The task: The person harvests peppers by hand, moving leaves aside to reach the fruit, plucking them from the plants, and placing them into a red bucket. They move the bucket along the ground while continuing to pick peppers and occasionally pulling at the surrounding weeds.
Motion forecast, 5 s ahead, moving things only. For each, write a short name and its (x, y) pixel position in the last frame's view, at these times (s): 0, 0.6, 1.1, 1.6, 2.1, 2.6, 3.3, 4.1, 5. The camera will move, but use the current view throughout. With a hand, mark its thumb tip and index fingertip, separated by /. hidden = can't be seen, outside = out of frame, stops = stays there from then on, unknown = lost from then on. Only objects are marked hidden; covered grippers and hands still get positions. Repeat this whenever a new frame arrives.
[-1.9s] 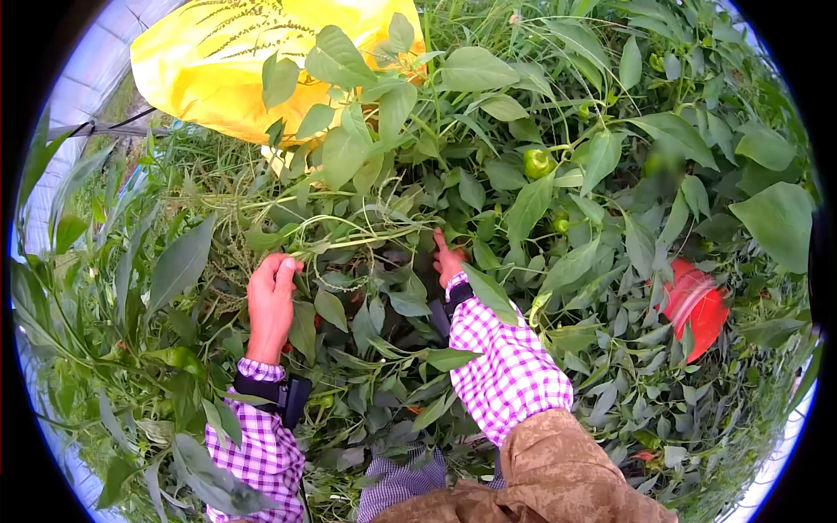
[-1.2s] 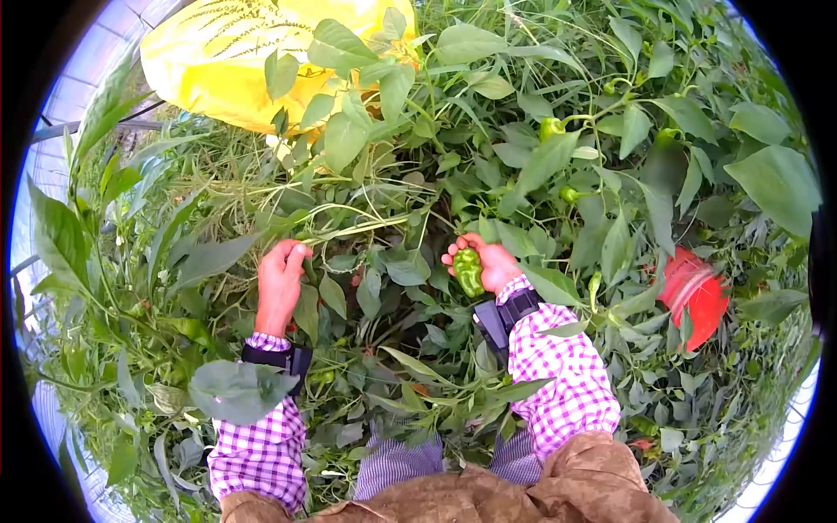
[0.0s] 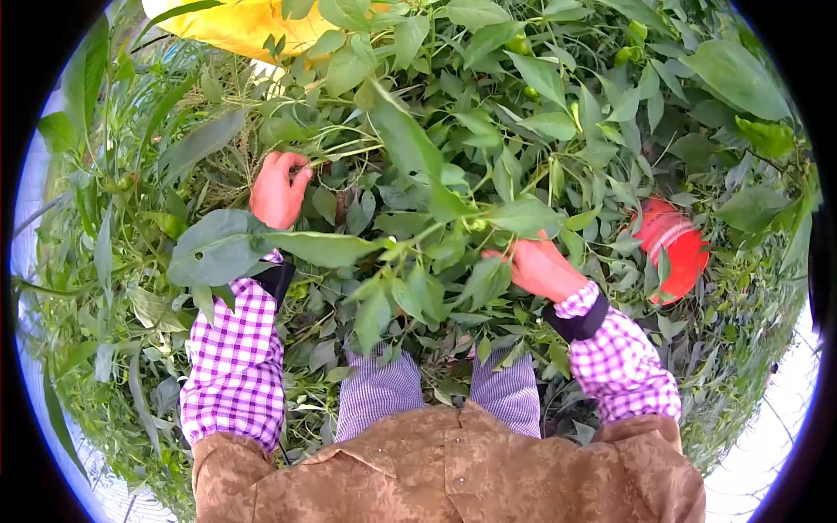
left hand: (308, 167)/(301, 160) (476, 301)/(497, 281) (393, 174)/(411, 150) (389, 168)/(408, 146) (583, 262)/(616, 233) (444, 151)/(452, 151) (447, 178)/(462, 165) (464, 211)/(473, 189) (510, 184)/(523, 162)
right hand: (492, 254)/(493, 241) (492, 325)/(488, 302) (492, 322)/(491, 302) (486, 333)/(485, 309) (486, 332)/(483, 307) (484, 326)/(484, 305) (483, 340)/(480, 324) (527, 228)/(532, 209) (594, 231)/(593, 240)

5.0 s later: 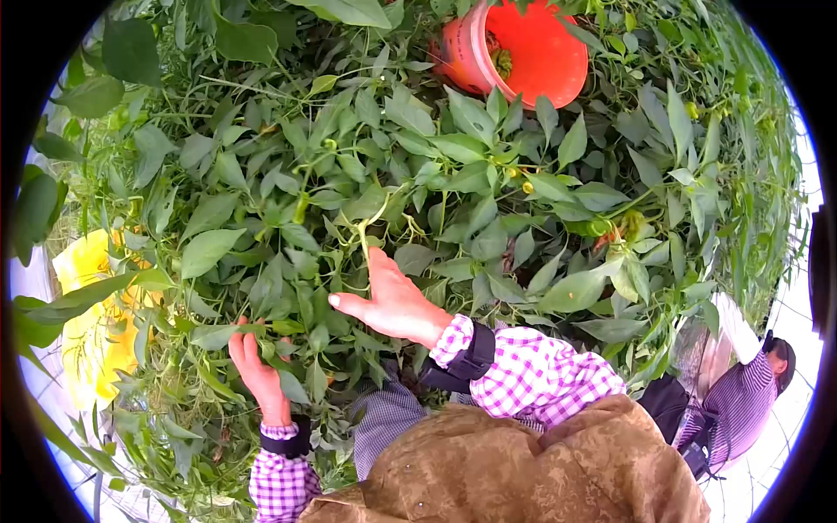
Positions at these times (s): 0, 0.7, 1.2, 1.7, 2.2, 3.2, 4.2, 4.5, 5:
left hand: (280, 344)/(260, 330) (425, 312)/(430, 325) (349, 327)/(345, 353) (264, 312)/(271, 319) (280, 308)/(283, 310) (340, 326)/(324, 287) (292, 317)/(277, 287) (299, 324)/(282, 293) (293, 310)/(276, 291)
right hand: (342, 303)/(377, 254) (475, 269)/(483, 229) (416, 302)/(401, 294) (373, 413)/(370, 375) (373, 363)/(361, 372) (383, 375)/(373, 357) (629, 319)/(641, 297) (629, 323)/(638, 299) (624, 326)/(638, 301)

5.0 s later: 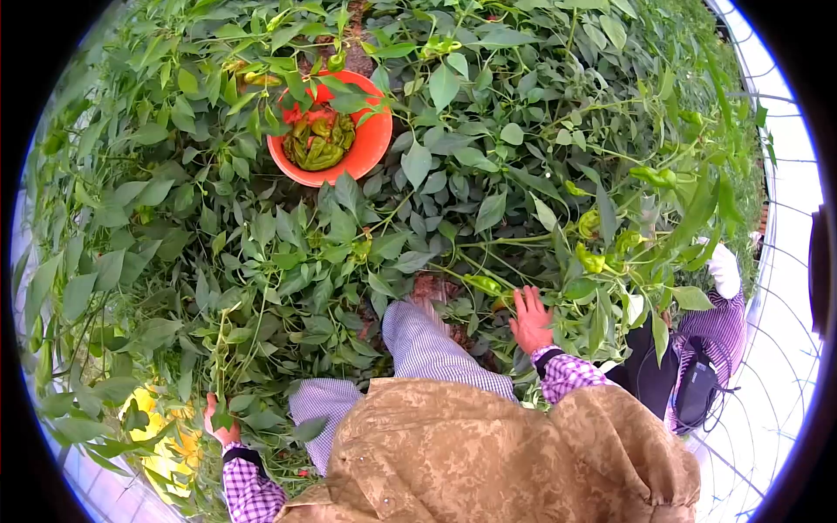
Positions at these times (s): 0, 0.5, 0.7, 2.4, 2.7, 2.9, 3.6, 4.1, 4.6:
green and orange pepper: (501, 302) (501, 302) (501, 302) (546, 285) (551, 299) (545, 298) hidden hidden hidden
left hand: (228, 401)/(216, 395) (221, 392)/(211, 388) (224, 391)/(213, 385) (246, 396)/(230, 389) (260, 408)/(241, 400) (256, 409)/(236, 402) stops
right hand: (513, 319)/(519, 287) (512, 312)/(515, 295) (508, 304)/(510, 286) (577, 239)/(564, 241) (612, 256)/(601, 274) (604, 263)/(595, 280) (324, 260)/(333, 243) (482, 270)/(472, 228) (453, 320)/(467, 316)

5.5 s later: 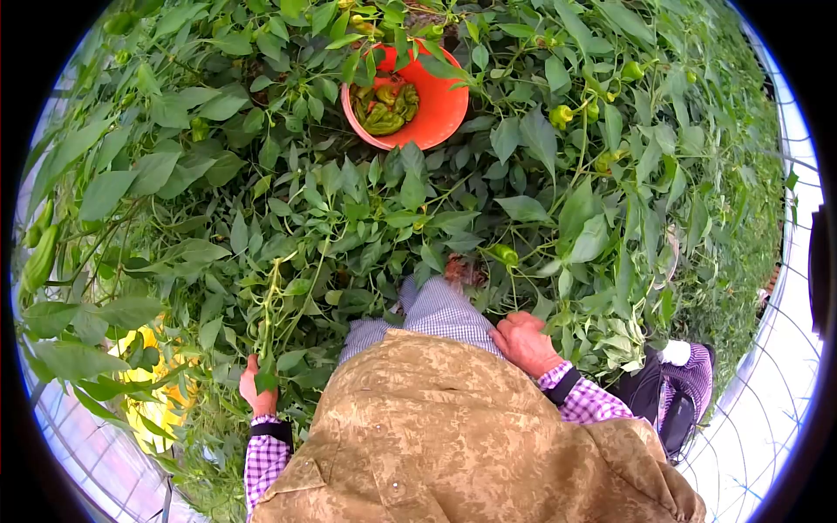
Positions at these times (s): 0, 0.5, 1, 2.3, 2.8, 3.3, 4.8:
slender green pepper: hidden (529, 262) (529, 326) hidden hidden hidden hidden
left hand: (271, 362)/(258, 354) (271, 364)/(254, 355) (273, 361)/(261, 359) (261, 371)/(245, 365) (295, 384)/(276, 378) (348, 212)/(356, 178) (316, 242)/(329, 230)
right hand: (500, 328)/(506, 324) (525, 257)/(534, 249) (529, 290)/(523, 293) (383, 213)/(379, 200) (379, 213)/(371, 199) (374, 221)/(370, 208) (437, 258)/(433, 245)

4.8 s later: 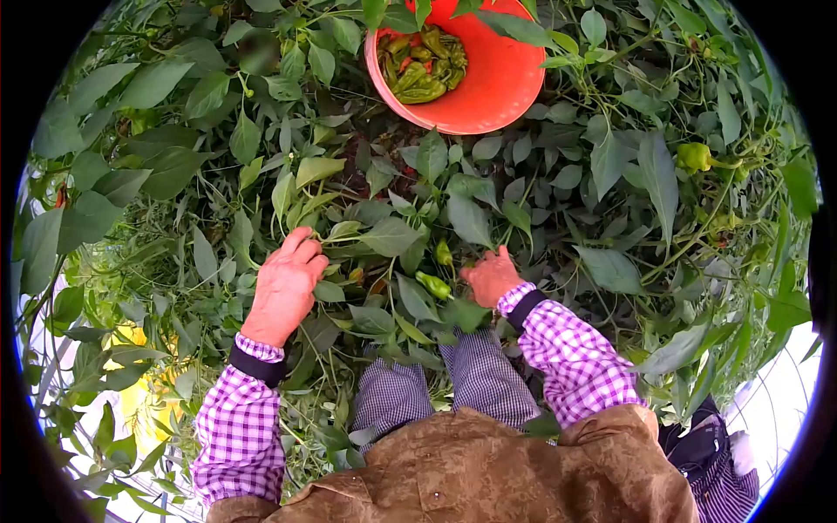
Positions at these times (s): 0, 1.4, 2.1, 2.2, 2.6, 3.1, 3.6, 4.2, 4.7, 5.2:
long pale green pepper: hidden hidden hidden hidden hidden hidden hidden (500, 131) (412, 44) hidden
left hand: (304, 276)/(322, 259) (294, 273)/(314, 253) (300, 274)/(322, 247) (300, 275)/(321, 247) (303, 274)/(323, 243) (309, 275)/(329, 243) (306, 272)/(325, 243) (303, 281)/(324, 246) (311, 272)/(341, 237) (381, 202)/(397, 167)
right hand: (472, 289)/(468, 269) (585, 308)/(570, 303) (538, 269)/(528, 261) (562, 238)/(553, 229) (522, 249)/(521, 251) (531, 263)/(534, 258) (546, 252)/(541, 254) (578, 174)/(562, 160) (618, 238)/(629, 224) (613, 319)/(628, 304)

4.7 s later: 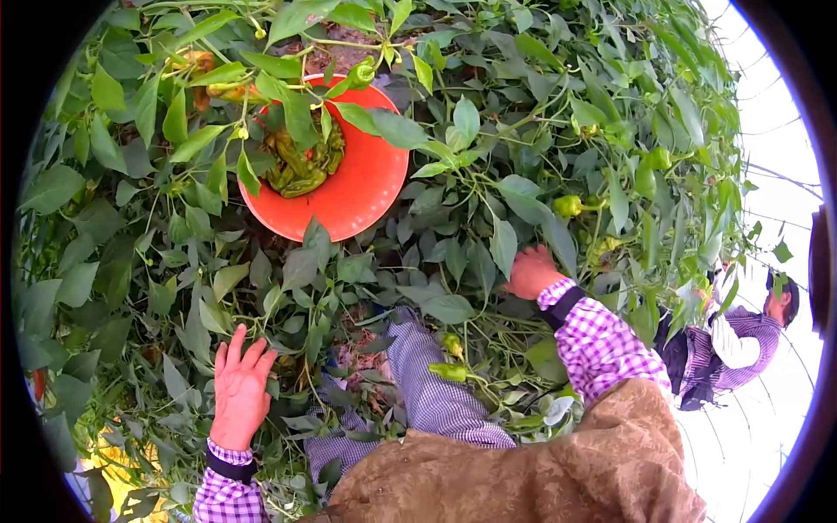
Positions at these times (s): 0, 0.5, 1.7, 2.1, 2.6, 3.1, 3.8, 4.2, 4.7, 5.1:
left hand: (254, 383)/(269, 351) (294, 327)/(299, 296) (256, 229)/(240, 218) (266, 213)/(247, 202) (260, 216)/(241, 194) (272, 210)/(256, 197) unknown
right hand: (504, 285)/(513, 268) (519, 347)/(532, 329) (510, 363)/(512, 349) (517, 327)/(524, 311) (436, 232)/(416, 204) (487, 167)/(476, 144) (494, 172)/(484, 158) unknown

